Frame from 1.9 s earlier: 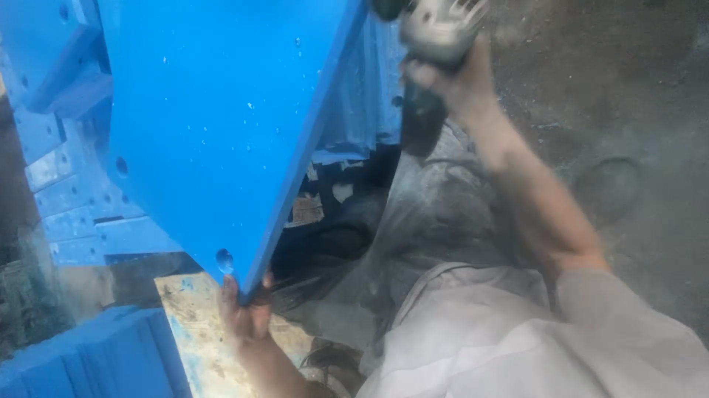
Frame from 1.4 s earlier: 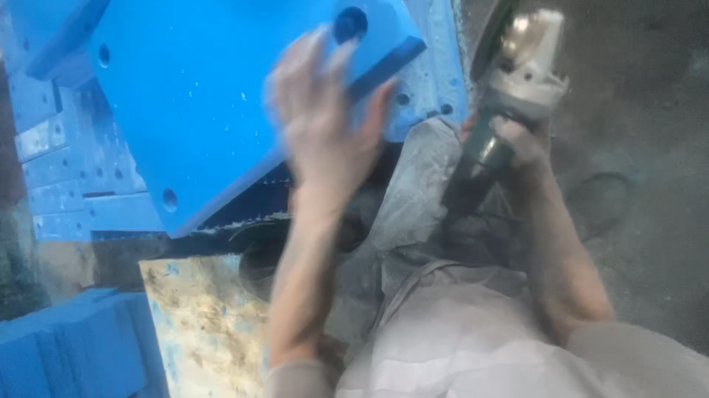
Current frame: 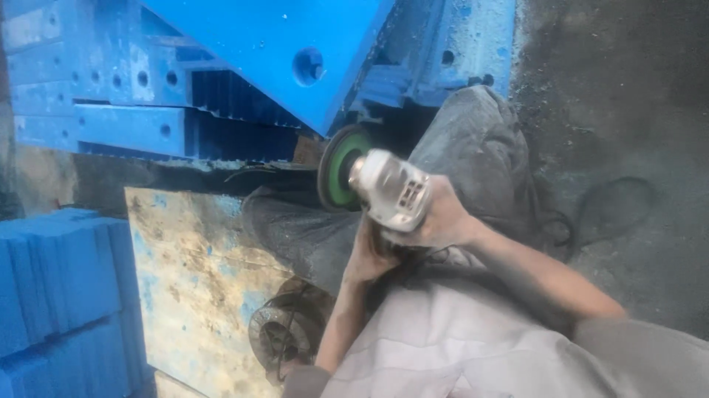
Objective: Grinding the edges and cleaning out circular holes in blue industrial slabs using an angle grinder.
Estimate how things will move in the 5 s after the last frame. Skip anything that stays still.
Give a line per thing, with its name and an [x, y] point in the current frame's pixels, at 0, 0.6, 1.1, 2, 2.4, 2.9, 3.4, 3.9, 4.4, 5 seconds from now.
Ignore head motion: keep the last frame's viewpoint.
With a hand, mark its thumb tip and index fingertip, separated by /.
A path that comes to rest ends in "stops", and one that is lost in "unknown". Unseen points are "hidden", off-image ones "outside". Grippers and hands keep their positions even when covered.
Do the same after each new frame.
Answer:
angle grinder with green disc: [388, 193] [389, 166] [382, 193] [379, 188] [368, 204] [408, 124] [449, 76] [449, 66] [496, 24] [507, 18]
large blue slab with corner holes: [282, 33] [282, 33] [282, 33] [282, 33] [282, 33] [282, 33] [282, 33] outside outside outside
left hand: [409, 248]/[381, 199] [423, 219]/[395, 173] [391, 212]/[400, 186] [387, 207]/[398, 185] [415, 233]/[396, 204] [428, 194]/[398, 147] [405, 191]/[383, 161] [324, 156]/[308, 113] [321, 165]/[315, 124] [319, 161]/[314, 126]
right hand: [388, 232]/[383, 188] [385, 213]/[383, 160] [383, 227]/[375, 177] [373, 214]/[371, 166] [368, 234]/[362, 183] [393, 173]/[400, 121] [415, 135]/[424, 83] [419, 121]/[426, 75] [442, 89]/[458, 40] [466, 68]/[492, 11]

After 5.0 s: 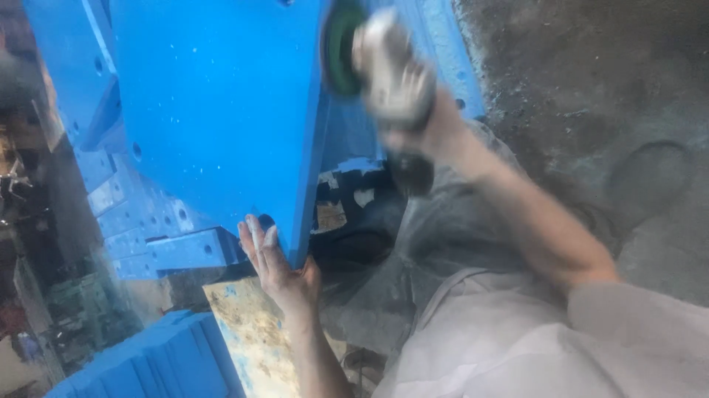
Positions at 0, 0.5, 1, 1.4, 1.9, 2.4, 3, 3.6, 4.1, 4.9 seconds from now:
angle grinder with green disc: [395, 88] [409, 61] [373, 141] [397, 67] [377, 199] [475, 167] [438, 199] [436, 183] [449, 175] [596, 112]
large blue slab with corner holes: [219, 99] [224, 96] [213, 102] [218, 117] [220, 129] [228, 155] [247, 185] [247, 169] [215, 148] [264, 180]
left hand: [296, 248]/[276, 226] [296, 252]/[278, 227] [293, 251]/[273, 226] [293, 250]/[274, 227] [290, 264]/[273, 244] [280, 252]/[256, 214] [311, 211]/[311, 192] [308, 225]/[311, 196] [330, 221]/[302, 204] [547, 230]/[547, 186]
right hand: [380, 137]/[383, 87] [394, 104]/[395, 57] [371, 190]/[362, 138] [381, 115]/[381, 76] [388, 240]/[387, 184] [483, 186]/[478, 149] [451, 237]/[440, 192] [443, 223]/[430, 190] [458, 218]/[446, 176] [636, 107]/[572, 116]

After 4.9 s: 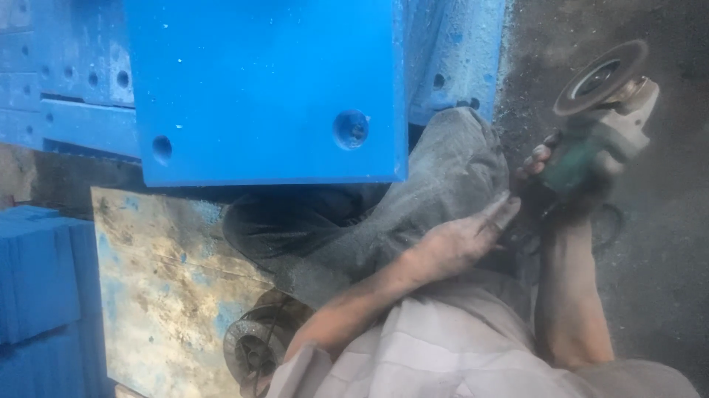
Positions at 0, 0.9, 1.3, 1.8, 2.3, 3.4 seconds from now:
angle grinder with green disc: [590, 144] [579, 141] [555, 75] [554, 94] [528, 83] [528, 83]
large blue slab with corner holes: [266, 66] [266, 66] [266, 66] [235, 108] [228, 89] [140, 31]
left hand: [495, 243]/[515, 202] [569, 222]/[555, 182] [325, 221]/[334, 207] [355, 196]/[299, 139] [237, 194]/[219, 189] [113, 105]/[104, 109]
right hand: [609, 165]/[557, 153] [575, 164]/[566, 165] [553, 97]/[553, 101] [537, 139]/[577, 127] [524, 136]/[552, 122] [277, 115]/[255, 61]

